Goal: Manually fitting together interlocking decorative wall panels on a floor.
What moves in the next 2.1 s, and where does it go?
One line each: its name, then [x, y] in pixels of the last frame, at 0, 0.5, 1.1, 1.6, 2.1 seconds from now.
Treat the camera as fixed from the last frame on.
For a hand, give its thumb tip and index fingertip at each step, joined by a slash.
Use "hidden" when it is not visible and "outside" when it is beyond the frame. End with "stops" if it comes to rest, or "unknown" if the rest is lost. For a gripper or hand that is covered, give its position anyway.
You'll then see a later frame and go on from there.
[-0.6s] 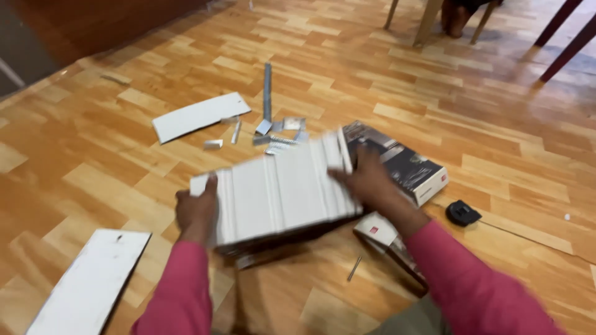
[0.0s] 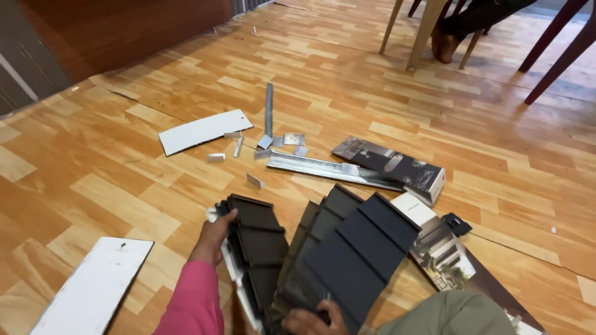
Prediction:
stack of ribbed black and white wall panels: [312, 261] [327, 270] [286, 258] [285, 253] [275, 247]
left hand: [234, 208]/[222, 211] [318, 244]/[310, 234] [213, 226]/[226, 233] [234, 220]/[234, 236] [239, 215]/[219, 227]
right hand: [307, 323]/[305, 315] [391, 247]/[422, 258] [354, 224]/[353, 229] [331, 228]/[333, 223] [311, 224]/[310, 229]

